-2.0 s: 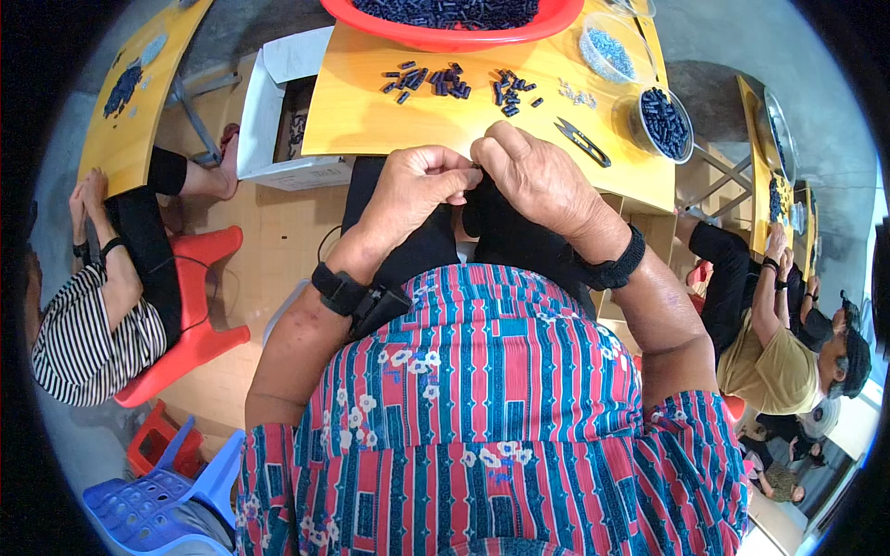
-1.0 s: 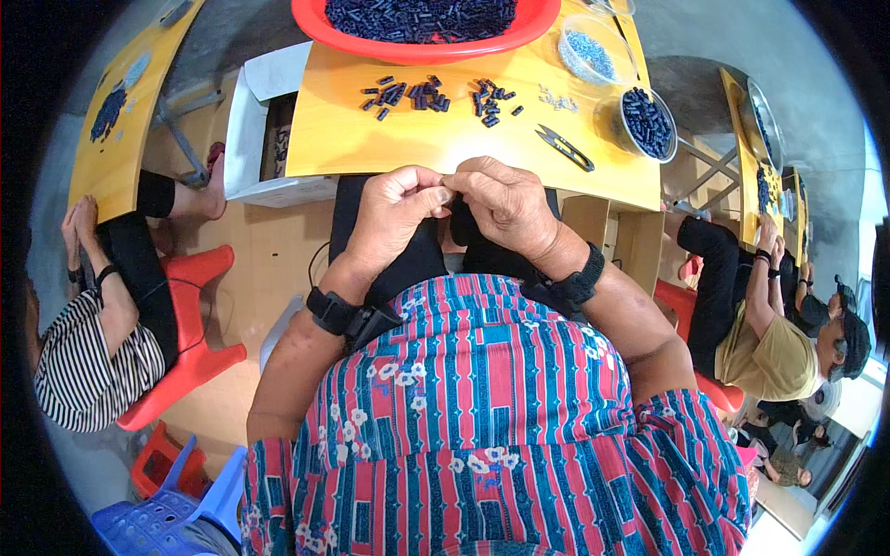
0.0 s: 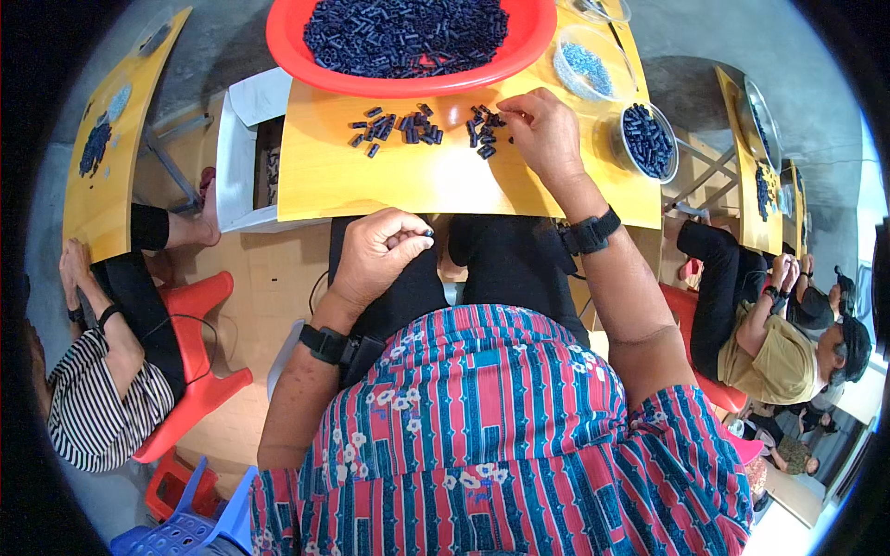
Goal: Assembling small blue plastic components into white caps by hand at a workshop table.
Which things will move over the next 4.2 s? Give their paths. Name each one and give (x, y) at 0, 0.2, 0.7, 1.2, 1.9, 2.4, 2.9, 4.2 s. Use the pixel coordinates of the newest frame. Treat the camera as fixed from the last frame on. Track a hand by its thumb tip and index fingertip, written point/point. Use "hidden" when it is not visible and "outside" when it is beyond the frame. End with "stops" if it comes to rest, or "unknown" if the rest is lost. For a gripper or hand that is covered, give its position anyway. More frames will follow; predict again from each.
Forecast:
small dark blue plastic shell: (428, 234) (429, 234) (432, 236) (424, 211) (438, 207) (438, 208) (438, 206) (439, 198)
left hand: (425, 240)/(422, 234) (426, 241)/(422, 236) (427, 244)/(424, 238) (422, 222)/(421, 217) (435, 220)/(434, 214) (437, 220)/(434, 214) (434, 218)/(433, 213) (432, 208)/(435, 206)
right hand: (510, 114)/(506, 107) (498, 109)/(490, 102) (494, 109)/(487, 102) (515, 116)/(505, 106) (450, 194)/(433, 189) (447, 197)/(433, 193) (449, 200)/(435, 196) (453, 197)/(430, 189)

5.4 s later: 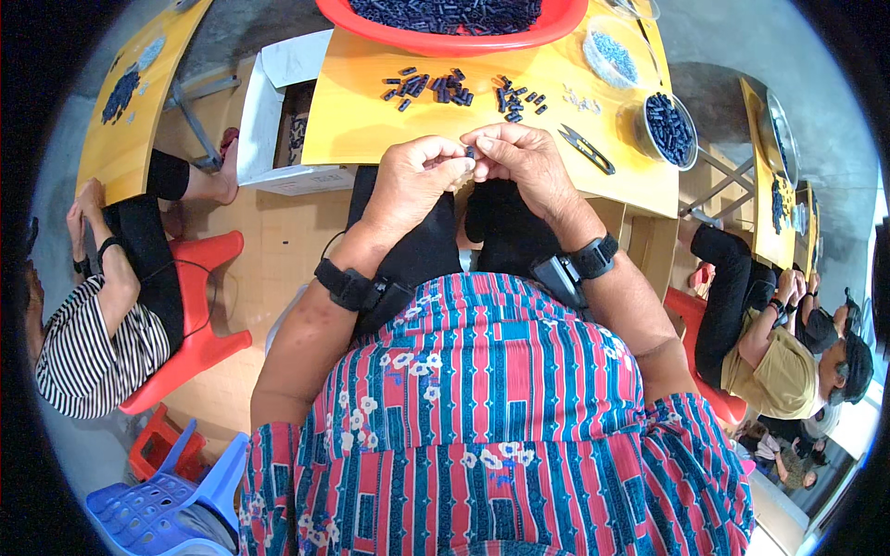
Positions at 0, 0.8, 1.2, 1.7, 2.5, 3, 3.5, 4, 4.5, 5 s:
small dark blue plastic shell: (470, 152) (469, 161) (471, 164) (471, 151) hidden hidden (478, 173) (479, 178) (664, 120) hidden
left hand: (466, 163)/(466, 161) (467, 170)/(470, 172) (466, 173)/(469, 173) (467, 161)/(464, 157) (472, 175)/(469, 167) (469, 191)/(469, 182) (469, 179)/(465, 170) (461, 184)/(467, 180) (426, 199)/(429, 190) (430, 198)/(434, 190)
right hand: (482, 140)/(467, 141) (477, 151)/(465, 156) (478, 157)/(465, 159) (483, 147)/(474, 147) (484, 163)/(486, 169) (476, 181)/(486, 184) (486, 170)/(480, 163) (484, 181)/(481, 175) (664, 125)/(667, 116) (567, 117)/(565, 109)

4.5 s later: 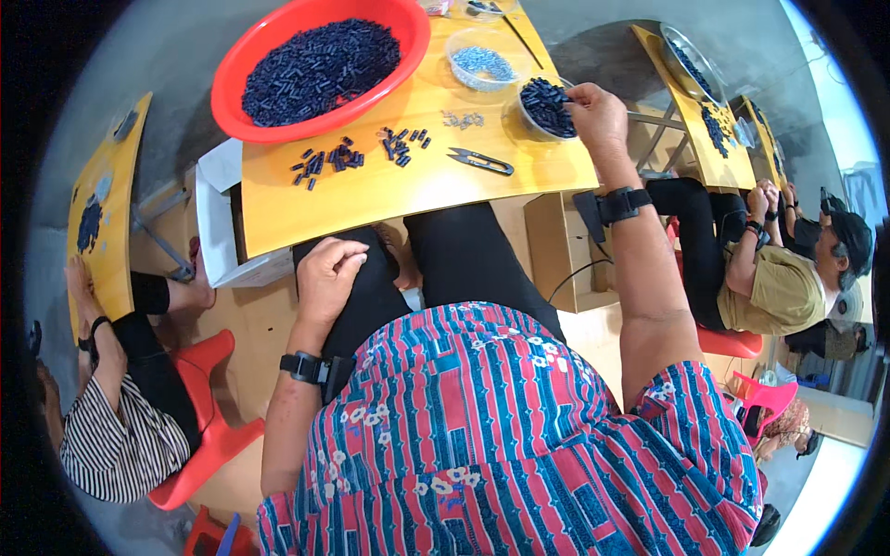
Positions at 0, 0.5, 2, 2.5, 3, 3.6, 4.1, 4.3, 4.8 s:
left hand: (360, 259)/(360, 250) (361, 258)/(362, 249) (372, 260)/(369, 253) (367, 254)/(366, 248) (367, 256)/(367, 249) (366, 257)/(367, 250) (372, 250)/(372, 239) (388, 222)/(384, 202) (398, 186)/(391, 180)
right hand: (568, 103)/(569, 93) (462, 137)/(459, 130) (411, 128)/(409, 122) (453, 122)/(443, 121) (458, 161)/(453, 159) (426, 160)/(424, 156) (425, 174)/(424, 167) (422, 173)/(421, 164) (410, 181)/(411, 173)

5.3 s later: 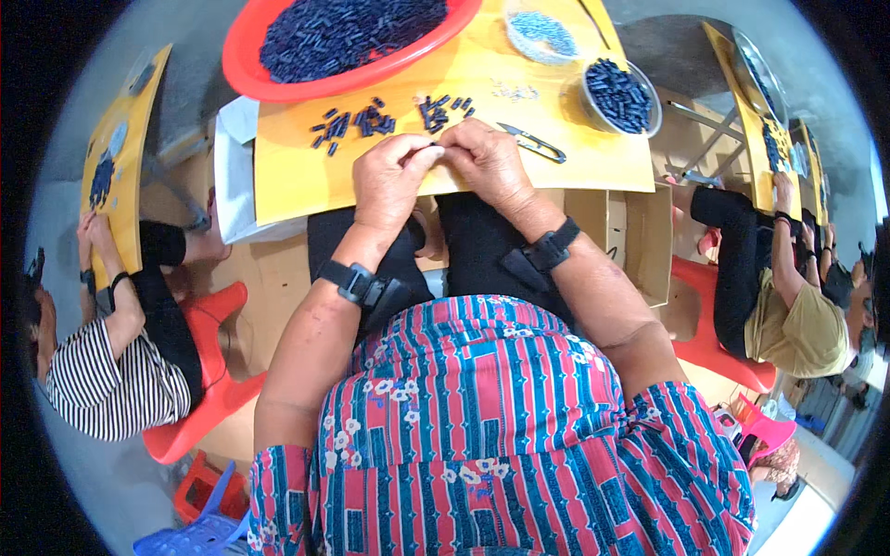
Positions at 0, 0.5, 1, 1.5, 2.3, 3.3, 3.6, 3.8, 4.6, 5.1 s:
small dark blue plastic shell: (437, 143) (432, 154) (433, 156) (434, 156) (439, 153) (445, 155) (445, 152) (445, 151) (444, 146) (432, 210)
left hand: (436, 152)/(429, 146) (428, 156)/(424, 154) (431, 163)/(426, 159) (433, 164)/(428, 159) (438, 162)/(433, 153) (443, 163)/(437, 159) (445, 160)/(439, 155) (451, 158)/(445, 154) (445, 153)/(441, 151) (431, 220)/(429, 217)
right hand: (444, 151)/(445, 146) (519, 119)/(519, 112) (528, 107)/(523, 105) (527, 110)/(526, 107) (530, 106)/(530, 106) (462, 151)/(457, 141) (462, 155)/(455, 142) (463, 149)/(456, 139) (480, 151)/(465, 130) (462, 167)/(449, 158)

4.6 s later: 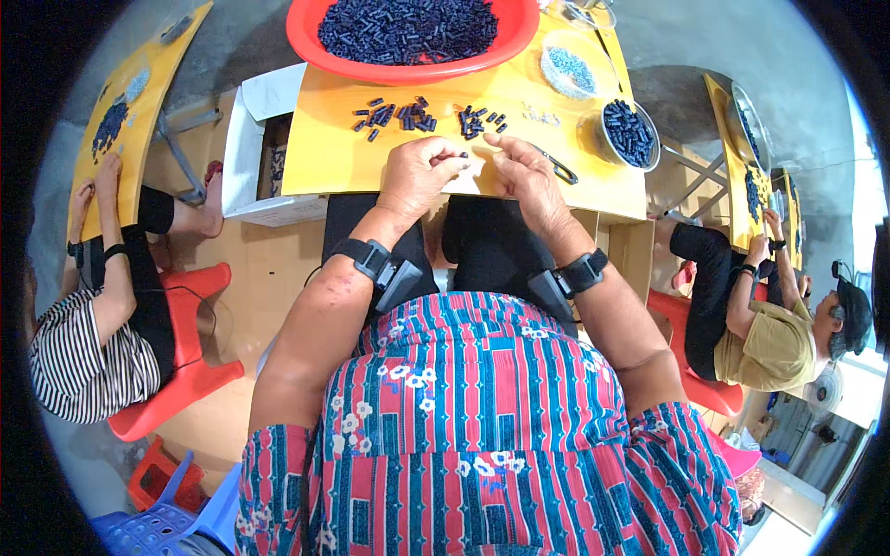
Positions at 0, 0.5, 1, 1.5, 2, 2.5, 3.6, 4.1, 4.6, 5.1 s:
small dark blue plastic shell: (463, 156) (445, 215) (437, 216) (434, 209) (435, 198) (441, 202) (447, 206) stops
left hand: (463, 163)/(459, 161) (442, 223)/(440, 220) (436, 224)/(434, 220) (434, 218)/(431, 215) (435, 207)/(435, 202) (439, 213)/(437, 209) (442, 216)/(437, 213) (444, 217)/(436, 216) (445, 217)/(442, 221) (437, 216)/(442, 215)
right hand: (496, 166)/(484, 144) (481, 177)/(469, 167) (474, 187)/(458, 185) (470, 189)/(455, 182) (477, 172)/(470, 180) (467, 188)/(450, 185) (463, 196)/(451, 197) (459, 200)/(449, 200) (461, 202)/(448, 204) (459, 210)/(441, 210)

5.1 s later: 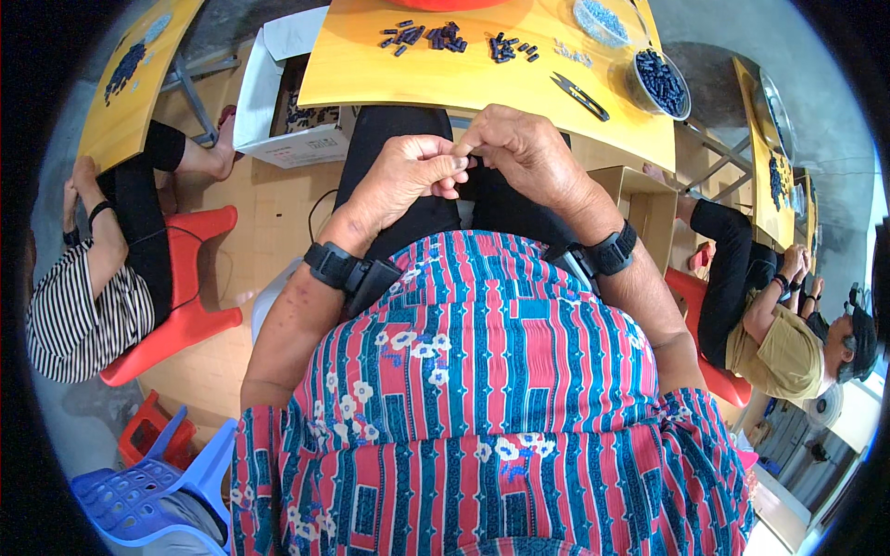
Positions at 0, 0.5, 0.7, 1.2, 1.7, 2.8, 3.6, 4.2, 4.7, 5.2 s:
small dark blue plastic shell: (467, 153) (464, 154) (464, 155) (465, 158) (463, 162) hidden hidden hidden (465, 133) (523, 101)
left hand: (461, 160)/(465, 162) (453, 154)/(461, 160) (453, 153)/(463, 158) (453, 155)/(463, 161) (456, 159)/(465, 164) (465, 125)/(466, 119) (469, 152)/(467, 141) (463, 165)/(464, 153) (462, 142)/(457, 138) (441, 151)/(447, 145)
right hand: (485, 154)/(467, 150) (477, 147)/(456, 136) (477, 145)/(455, 136) (471, 143)/(457, 139) (466, 147)/(455, 150) (480, 117)/(478, 117) (478, 140)/(483, 146) (469, 154)/(482, 159) (478, 150)/(458, 125) (512, 119)/(519, 93)

